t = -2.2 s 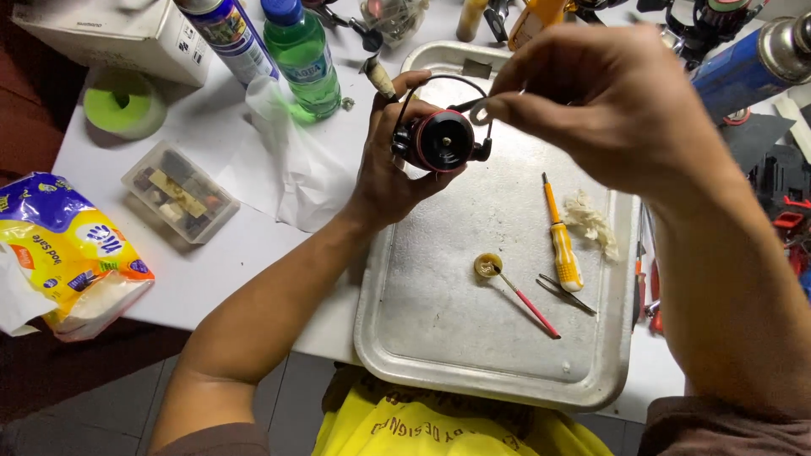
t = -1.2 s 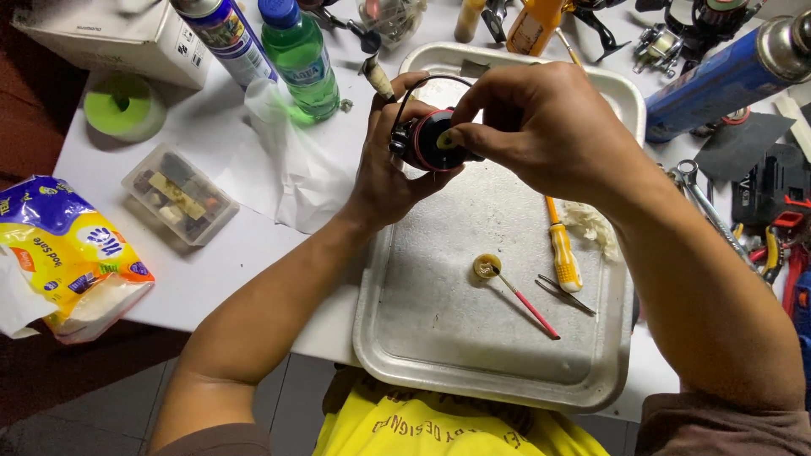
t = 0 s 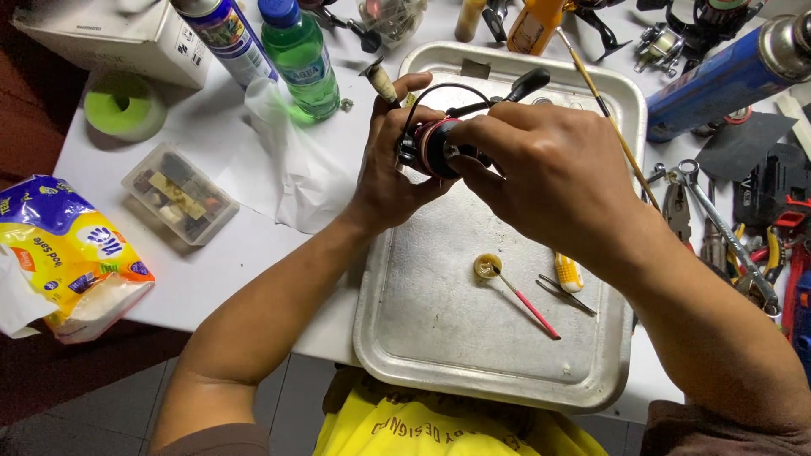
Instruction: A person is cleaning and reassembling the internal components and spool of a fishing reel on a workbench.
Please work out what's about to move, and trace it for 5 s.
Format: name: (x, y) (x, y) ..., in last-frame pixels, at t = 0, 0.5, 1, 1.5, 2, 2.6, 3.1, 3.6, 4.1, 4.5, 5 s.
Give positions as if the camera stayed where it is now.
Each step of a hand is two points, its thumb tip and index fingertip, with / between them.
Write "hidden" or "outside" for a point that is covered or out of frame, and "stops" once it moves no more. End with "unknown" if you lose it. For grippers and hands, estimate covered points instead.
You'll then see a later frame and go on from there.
black and red spinning reel: (431, 143) (439, 148) (445, 158) (449, 165) (424, 125) (426, 129) (434, 137) (439, 143) (447, 163) stops
thin metal drag washer: hidden hidden hidden hidden (424, 127) (426, 131) (436, 141) (442, 147) hidden hidden hidden
black drag washer: hidden hidden (499, 103) (499, 103) (499, 103) (499, 103) (517, 87) (537, 71) (464, 167) (463, 163) (469, 168)
left hand: (459, 171)/(439, 117) (462, 168)/(433, 117) (469, 183)/(440, 129) (471, 180)/(446, 136) (452, 152)/(419, 105) (453, 156)/(417, 108) (458, 157)/(425, 111) (457, 165)/(432, 114) (464, 178)/(444, 133) stops
right hand: (454, 159)/(448, 129) (457, 158)/(467, 147) (462, 174)/(471, 164) (465, 174)/(476, 167) (571, 158)/(578, 131) (579, 208)/(595, 178) (523, 101)/(504, 97) (539, 80)/(544, 76) (479, 166)/(484, 158) (475, 168)/(484, 166) (478, 173)/(494, 178)

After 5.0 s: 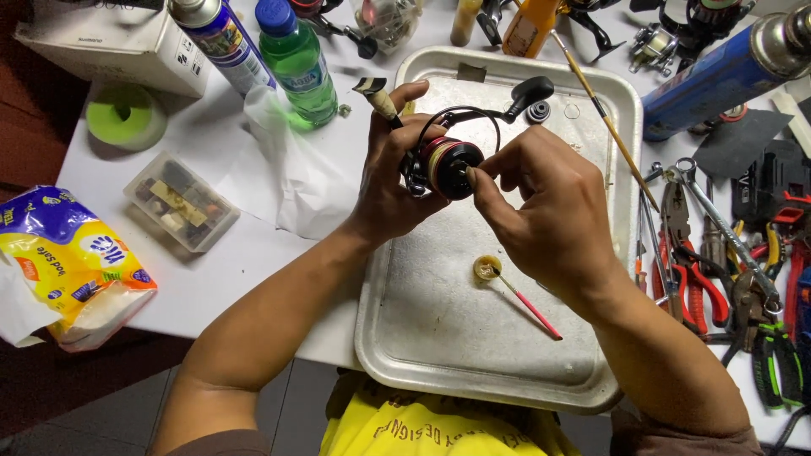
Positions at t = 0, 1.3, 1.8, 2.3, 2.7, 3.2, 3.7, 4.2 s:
black and red spinning reel: (447, 166) (451, 168) (451, 170) (449, 168) (447, 167) (448, 162) (419, 127) (429, 139)
left hand: (464, 178)/(438, 135) (469, 173)/(438, 135) (472, 180)/(440, 138) (469, 179)/(438, 134) (469, 183)/(440, 136) (464, 173)/(436, 130) (444, 151)/(402, 107) (451, 157)/(416, 113)
right hand: (475, 175)/(492, 181) (476, 180)/(481, 179) (482, 185)/(488, 178) (482, 176)/(489, 164) (470, 177)/(473, 170) (474, 189)/(506, 140) (522, 115)/(532, 97) (529, 109)/(536, 120)

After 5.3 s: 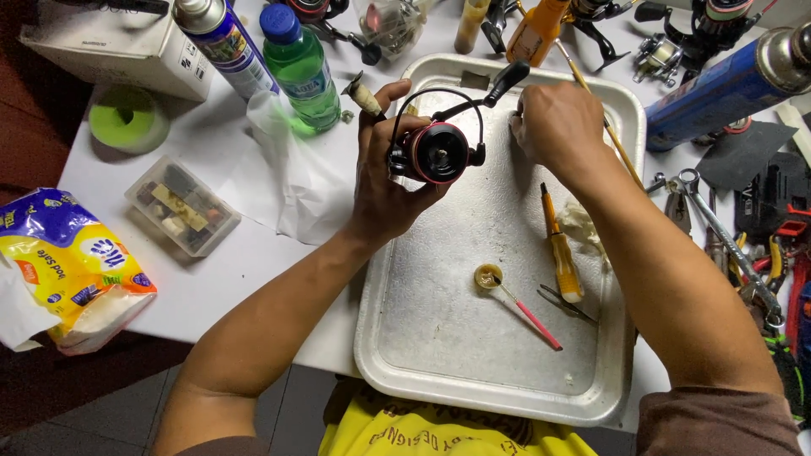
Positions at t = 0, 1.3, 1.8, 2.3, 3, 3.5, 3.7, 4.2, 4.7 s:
black and red spinning reel: (436, 152) (437, 152) (443, 162) (445, 174) (448, 182) (451, 182) (453, 183) (452, 184) (446, 162)
silver keyed washer: hidden hidden (484, 164) hidden hidden hidden hidden hidden (449, 164)
left hand: (457, 168)/(423, 122) (456, 170)/(426, 123) (455, 179)/(430, 129) (470, 193)/(441, 146) (469, 199)/(450, 150) (472, 199)/(451, 150) (470, 202)/(453, 150) (471, 200)/(453, 152) (466, 184)/(442, 133)
right hand: (520, 122)/(540, 127) (521, 124)/(532, 101) (492, 166)/(489, 153) (468, 186)/(481, 178) (483, 178)/(483, 191) (477, 182)/(478, 183) (475, 190)/(474, 188) (474, 199)/(473, 190) (573, 204)/(596, 200)

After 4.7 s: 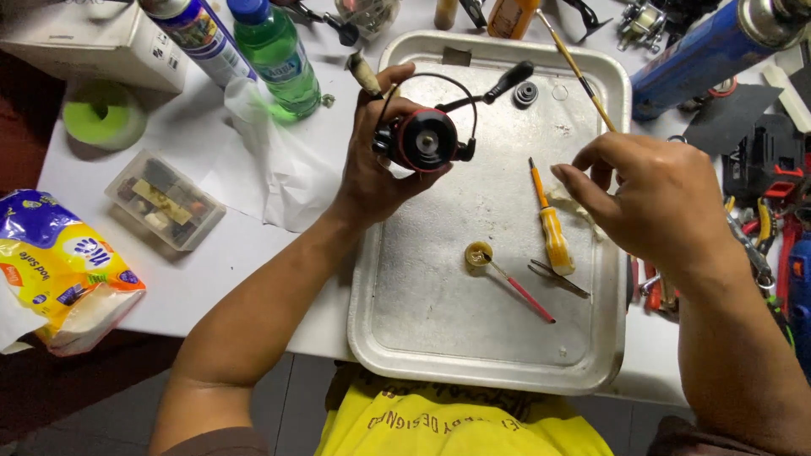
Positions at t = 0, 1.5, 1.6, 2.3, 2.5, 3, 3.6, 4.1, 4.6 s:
black and red spinning reel: (424, 139) (419, 131) (422, 135) (432, 151) (438, 154) (441, 165) (444, 167) (445, 167) (451, 170)
silver keyed washer: (428, 142) (417, 135) (422, 137) (436, 155) (440, 156) (454, 172) (455, 173) (455, 174) (462, 179)
wire retaining clip: (560, 92) (560, 92) (561, 92) (566, 87) (568, 85) (459, 167) (461, 170) (462, 173) (468, 179)
left hand: (446, 161)/(418, 109) (446, 166)/(413, 109) (448, 168)/(415, 110) (455, 177)/(430, 124) (455, 176)/(435, 126) (457, 187)/(442, 133) (456, 186)/(442, 130) (457, 186)/(442, 131) (464, 187)/(443, 136)
right hand: (555, 176)/(578, 171) (570, 96)/(586, 82) (562, 96)/(586, 96) (562, 103)/(573, 99) (578, 82)/(588, 85) (475, 168)/(478, 163) (472, 171)/(482, 160) (468, 170)/(478, 171) (480, 174)/(496, 178)

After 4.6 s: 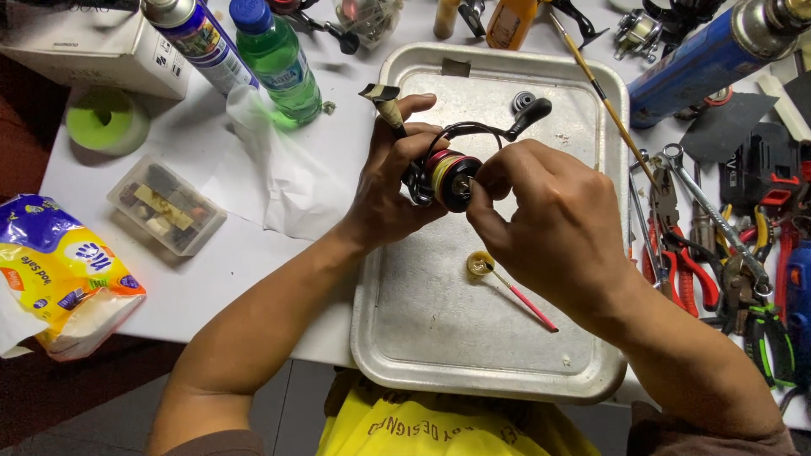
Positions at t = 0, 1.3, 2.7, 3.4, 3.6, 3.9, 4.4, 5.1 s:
black and red spinning reel: (450, 177) (439, 163) (490, 224) (427, 151) (432, 153) (454, 172) (473, 210) (469, 252)
silver keyed washer: (461, 186) (444, 167) (494, 224) (426, 149) (432, 152) (454, 173) (474, 212) (470, 254)
wire retaining clip: (466, 187) (446, 168) (499, 226) (427, 152) (432, 154) (455, 175) (476, 215) (471, 256)
metal tweezers: (561, 282) (561, 282) (561, 282) (561, 282) (550, 271) (550, 279) (623, 229) (512, 165)
yellow screwdriver: (550, 231) (550, 231) (550, 231) (550, 231) (566, 224) (511, 251) stops
left hand: (463, 194)/(442, 144) (458, 186)/(437, 136) (498, 269)/(506, 208) (449, 195)/(425, 130) (456, 195)/(429, 137) (473, 214)/(458, 149) (479, 253)/(479, 188) (462, 301)/(498, 237)
right hand: (478, 181)/(494, 186) (480, 202)/(473, 157) (571, 200)/(576, 200) (552, 273)/(553, 261) (564, 274)/(573, 271) (558, 288)/(571, 287) (621, 247)/(629, 226) (481, 178)/(473, 172)

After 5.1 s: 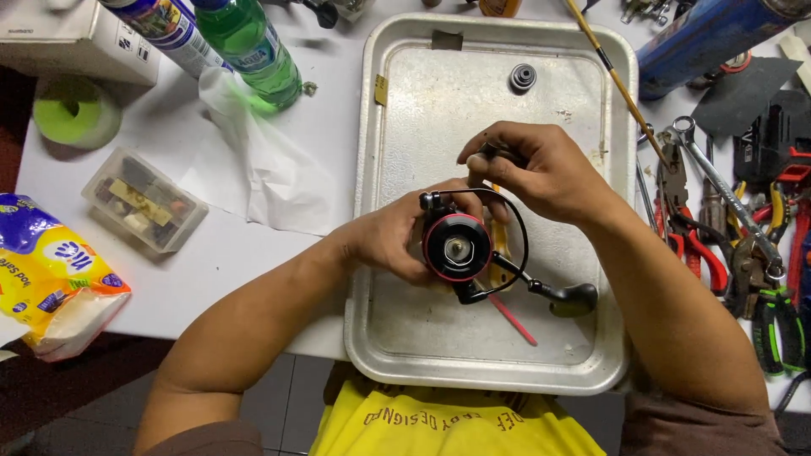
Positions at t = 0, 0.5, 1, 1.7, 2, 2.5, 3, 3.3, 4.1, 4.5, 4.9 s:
black and red spinning reel: (456, 246) (456, 163) (444, 204) (464, 209) (466, 211) (468, 217) (468, 218) (467, 224) stops
silver keyed washer: (457, 248) (455, 162) (443, 202) (467, 208) (469, 211) (474, 217) (473, 219) (472, 225) stops
wire retaining clip: (459, 251) (455, 164) (443, 205) (468, 210) (470, 213) (475, 219) (474, 222) (474, 229) stops
metal tweezers: (499, 152) (532, 111) (556, 143) (526, 175) (525, 181) (540, 183) (543, 179) (560, 198) (538, 205) stops
left hand: (449, 299)/(489, 229) (434, 239)/(467, 122) (470, 237)/(473, 152) (480, 245)/(484, 169) (484, 242)/(484, 168) (484, 249)/(487, 175) (487, 248)/(489, 173) (486, 252)/(489, 171) (488, 256)/(491, 174) stops
right hand: (472, 162)/(464, 155) (514, 110)/(507, 136) (524, 168)/(537, 129) (532, 202)/(509, 180) (518, 211)/(513, 188) (514, 216)/(507, 196) (521, 216)/(514, 198) (521, 247)/(519, 227) (513, 248)/(505, 226) (513, 249)/(504, 230) (518, 251)/(508, 232)

